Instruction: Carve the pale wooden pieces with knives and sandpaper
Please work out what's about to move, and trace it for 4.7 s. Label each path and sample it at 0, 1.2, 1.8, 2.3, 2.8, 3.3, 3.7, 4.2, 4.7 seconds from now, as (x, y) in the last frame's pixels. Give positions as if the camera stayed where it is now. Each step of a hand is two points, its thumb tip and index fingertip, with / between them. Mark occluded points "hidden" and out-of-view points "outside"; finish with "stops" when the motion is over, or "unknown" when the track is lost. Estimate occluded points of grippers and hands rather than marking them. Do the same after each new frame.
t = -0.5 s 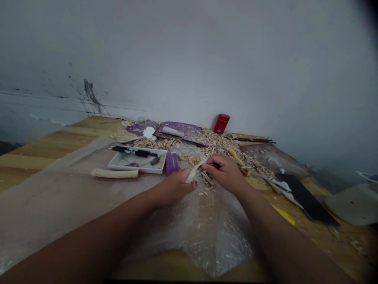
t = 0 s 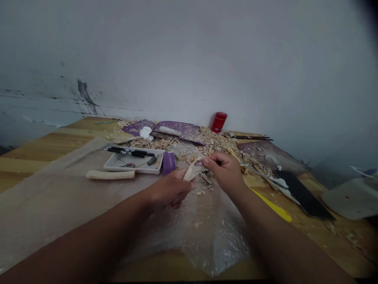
small purple sandpaper scrap: (199, 163) (220, 153) (201, 164) (205, 159) (202, 161) (199, 165) (199, 166) stops
right hand: (203, 160)/(208, 169) (219, 149)/(224, 162) (206, 160)/(216, 171) (208, 157)/(219, 170) (207, 158)/(216, 171) (204, 160)/(214, 172) (203, 161)/(211, 173) (202, 161)/(208, 173) (201, 162)/(207, 174)

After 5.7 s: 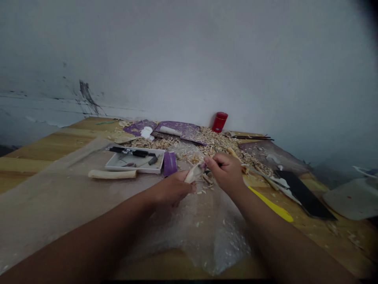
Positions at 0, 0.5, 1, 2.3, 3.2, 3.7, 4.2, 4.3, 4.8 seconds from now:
small purple sandpaper scrap: (202, 165) (207, 162) (200, 166) (199, 167) (199, 164) (200, 171) (200, 165) (198, 171) (199, 164)
right hand: (205, 160)/(208, 172) (210, 157)/(217, 171) (204, 161)/(213, 173) (203, 161)/(208, 173) (203, 160)/(206, 170) (202, 162)/(204, 172) (204, 159)/(207, 171) (201, 163)/(203, 174) (203, 160)/(204, 169)

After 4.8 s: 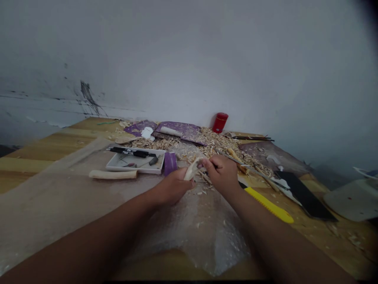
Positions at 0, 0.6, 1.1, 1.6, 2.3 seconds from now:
pale carved wooden piece: (191, 170) (193, 174) (193, 178) (191, 177) (190, 175)
small purple sandpaper scrap: (200, 164) (200, 167) (198, 175) hidden hidden
right hand: (204, 161)/(205, 170) (204, 164)/(206, 171) (200, 168)/(205, 176) (195, 173)/(199, 179) (197, 171)/(200, 177)

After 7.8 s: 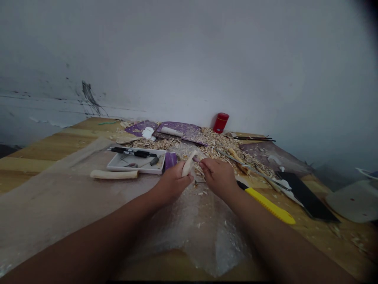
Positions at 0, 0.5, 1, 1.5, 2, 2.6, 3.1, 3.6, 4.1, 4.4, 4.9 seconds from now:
small purple sandpaper scrap: (196, 160) (197, 161) (197, 163) hidden hidden (198, 161) (195, 166) (192, 170) hidden hidden hidden
left hand: (194, 176)/(193, 173) (194, 171)/(192, 175) (193, 173)/(191, 175) (191, 176)/(190, 173) (191, 175)/(190, 173) (191, 176)/(190, 175) (194, 170)/(193, 174) (191, 167)/(192, 175) (193, 169)/(192, 174) stops
right hand: (202, 164)/(203, 168) (196, 174)/(196, 177) (200, 166)/(200, 172) (196, 173)/(197, 178) (197, 170)/(199, 176) (201, 167)/(201, 172) (196, 172)/(200, 182) (195, 172)/(196, 181) (195, 176)/(198, 187) (196, 173)/(195, 182) (194, 177)/(196, 185)

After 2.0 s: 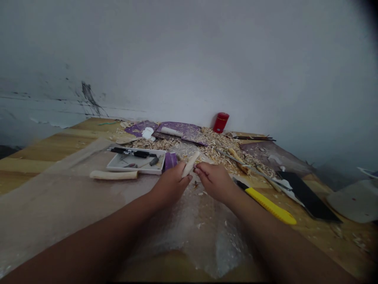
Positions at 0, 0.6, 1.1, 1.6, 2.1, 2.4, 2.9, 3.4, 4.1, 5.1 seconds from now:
small purple sandpaper scrap: hidden (198, 161) (195, 166) (192, 170) hidden hidden hidden hidden hidden hidden
left hand: (190, 176)/(190, 173) (191, 176)/(189, 175) (193, 170)/(193, 174) stops
right hand: (197, 170)/(198, 176) (201, 167)/(200, 172) (195, 172)/(199, 182) (195, 172)/(196, 181) (195, 176)/(198, 187) (195, 173)/(194, 182) (194, 177)/(196, 185) (194, 175)/(197, 186) (195, 169)/(196, 177) (195, 170)/(193, 175)

